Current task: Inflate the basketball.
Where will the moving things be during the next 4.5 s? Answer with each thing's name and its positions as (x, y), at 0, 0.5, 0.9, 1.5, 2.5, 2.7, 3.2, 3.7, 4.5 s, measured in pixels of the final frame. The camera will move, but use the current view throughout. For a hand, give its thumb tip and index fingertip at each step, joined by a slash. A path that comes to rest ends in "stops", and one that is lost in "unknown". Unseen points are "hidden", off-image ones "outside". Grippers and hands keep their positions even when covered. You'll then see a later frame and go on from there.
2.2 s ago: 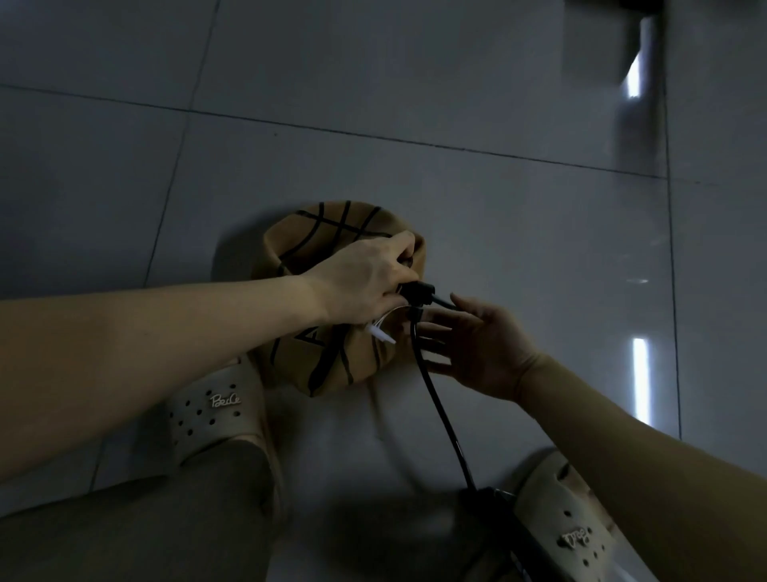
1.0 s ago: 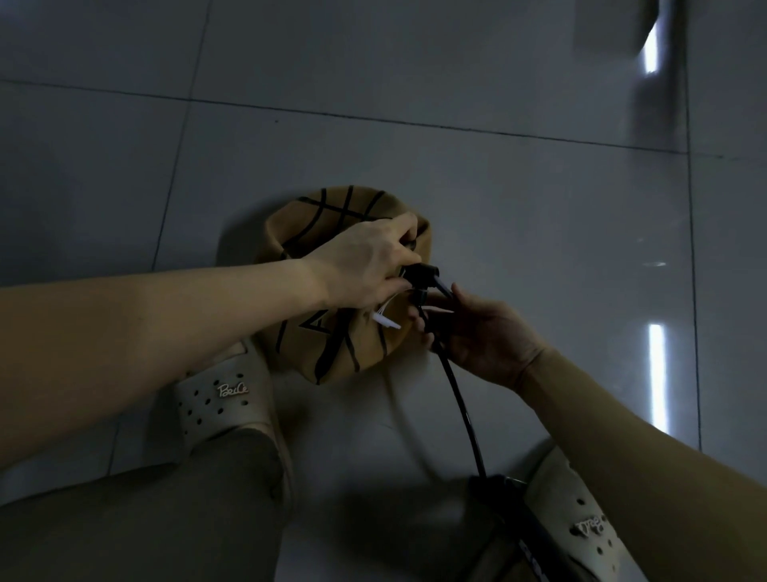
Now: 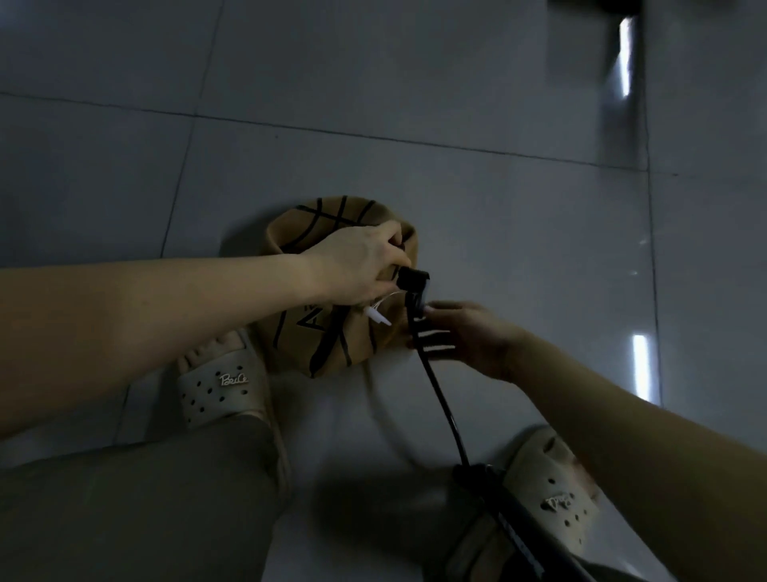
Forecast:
deflated brown basketball: (336, 288) (325, 354) (325, 354) (325, 354) (325, 354) (325, 354) (325, 354) (333, 285) (339, 293)
black floor pump with T-handle: (521, 528) (521, 528) (540, 462) (529, 476) (520, 463) (527, 445) (513, 508) stops
black pump hose with nozzle: (413, 283) (416, 299) (416, 299) (416, 299) (416, 299) (416, 299) (416, 299) (418, 286) (416, 287)
left hand: (399, 284)/(401, 267) (527, 370)/(523, 297) outside outside outside outside (324, 340)/(304, 332) (393, 288)/(415, 262) (391, 293)/(400, 284)
right hand: (423, 312)/(408, 318) (576, 471)/(583, 452) outside outside outside outside (453, 362)/(460, 341) (420, 318)/(432, 286) (420, 299)/(423, 306)

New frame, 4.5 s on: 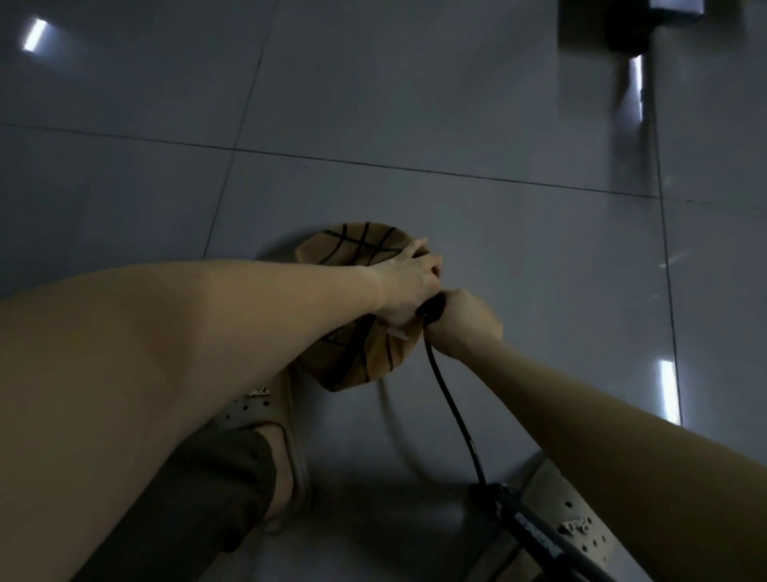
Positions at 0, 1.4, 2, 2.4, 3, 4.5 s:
deflated brown basketball: (361, 312) (364, 361) (388, 395) stops
black pump hose with nozzle: (433, 307) (434, 308) (417, 313) (417, 314) (425, 315) (408, 321)
left hand: (409, 313)/(418, 305) (397, 309)/(396, 294) (396, 331)/(385, 330) (400, 332)/(394, 332) (403, 344)/(397, 338) (398, 345)/(405, 306)
right hand: (437, 318)/(439, 326) (436, 298)/(421, 305) (420, 295)/(414, 319) (420, 298)/(412, 315) (427, 296)/(417, 314) (415, 324)/(403, 325)

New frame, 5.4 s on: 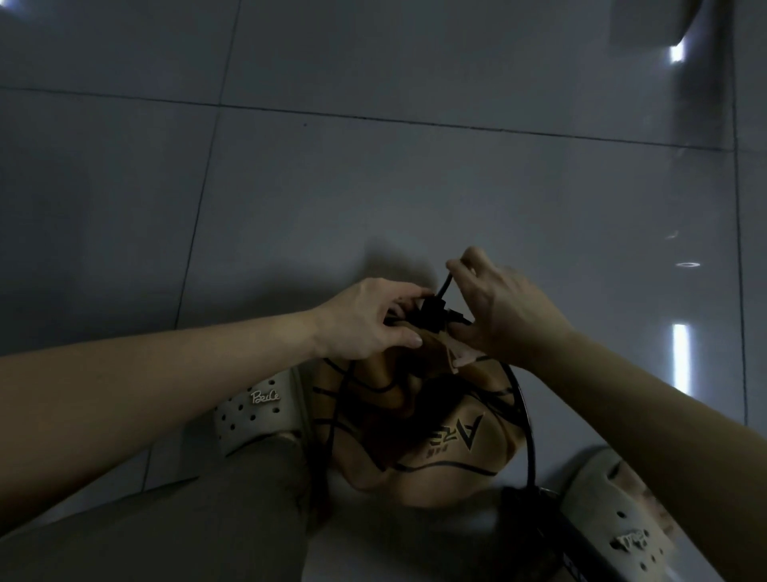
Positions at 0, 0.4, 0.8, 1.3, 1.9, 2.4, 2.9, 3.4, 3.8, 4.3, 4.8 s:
left hand: (421, 337)/(434, 290) (421, 338)/(435, 300) (414, 351)/(437, 300) (422, 346)/(434, 310) (418, 345)/(433, 301) (419, 343)/(431, 291) stops
right hand: (445, 323)/(449, 268) (437, 326)/(450, 280) (437, 329)/(453, 286) (438, 327)/(465, 296) (439, 327)/(449, 294) (439, 324)/(455, 305) (437, 327)/(448, 302) (437, 324)/(456, 305) (436, 324)/(452, 308) (431, 326)/(448, 312) (431, 320)/(441, 305)

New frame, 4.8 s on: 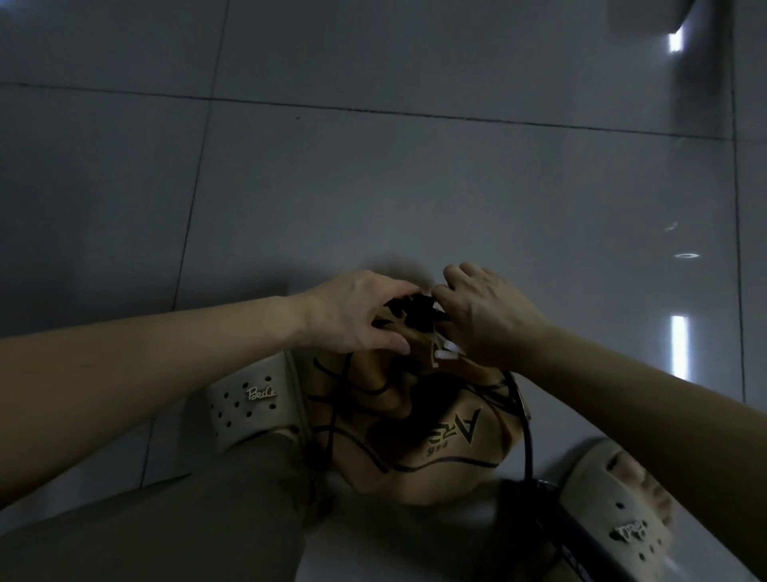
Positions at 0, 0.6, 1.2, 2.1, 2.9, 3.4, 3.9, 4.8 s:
deflated brown basketball: (412, 406) (414, 406) (419, 538) stops
black floor pump with T-handle: (557, 536) (557, 536) (557, 536) (726, 466) (555, 477) (714, 507) (543, 506) (584, 485)
black pump hose with nozzle: (419, 310) (431, 314) (457, 375) stops
left hand: (413, 341)/(425, 288) (413, 349)/(429, 291) (583, 493)/(566, 354) unknown
right hand: (429, 314)/(439, 299) (435, 328)/(444, 304) (644, 444)/(664, 412) unknown

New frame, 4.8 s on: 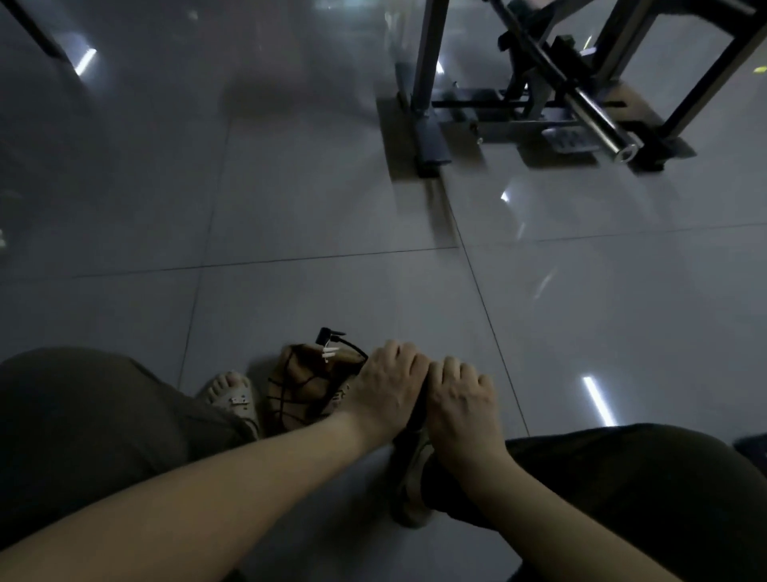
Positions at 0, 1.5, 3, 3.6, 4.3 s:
black floor pump with T-handle: (421, 406) (419, 416) (441, 362) (418, 430) (441, 372)
left hand: (414, 377)/(415, 372) (413, 386)/(417, 384) (434, 320)/(433, 318) (411, 398)/(416, 395) (431, 349)/(433, 344)
right hand: (442, 396)/(438, 394) (432, 397)/(429, 392) (468, 344)/(464, 336) (433, 402)/(433, 398) (462, 357)/(465, 352)

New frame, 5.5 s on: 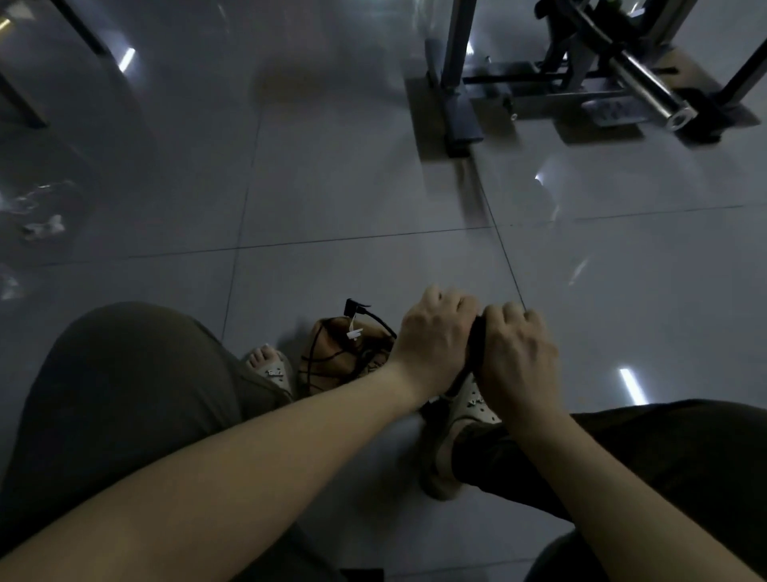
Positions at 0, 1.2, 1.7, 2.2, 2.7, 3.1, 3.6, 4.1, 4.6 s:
black floor pump with T-handle: (472, 349) (475, 347) (460, 387) (492, 334) (456, 393) (477, 341) (458, 370) (476, 353) (457, 370)
left hand: (461, 322)/(464, 319) (470, 323)/(467, 320) (455, 363)/(456, 354) (503, 299)/(493, 294) (451, 365)/(451, 355) (475, 315)/(476, 306) (449, 344)/(452, 330) (474, 327)/(476, 321) (445, 350)/(447, 341)
right hand: (487, 335)/(491, 334) (484, 330)/(489, 331) (474, 378)/(469, 365) (517, 311)/(507, 301) (469, 370)/(465, 360) (501, 326)/(498, 321) (475, 349)/(473, 337) (500, 340)/(492, 331) (479, 357)/(473, 355)

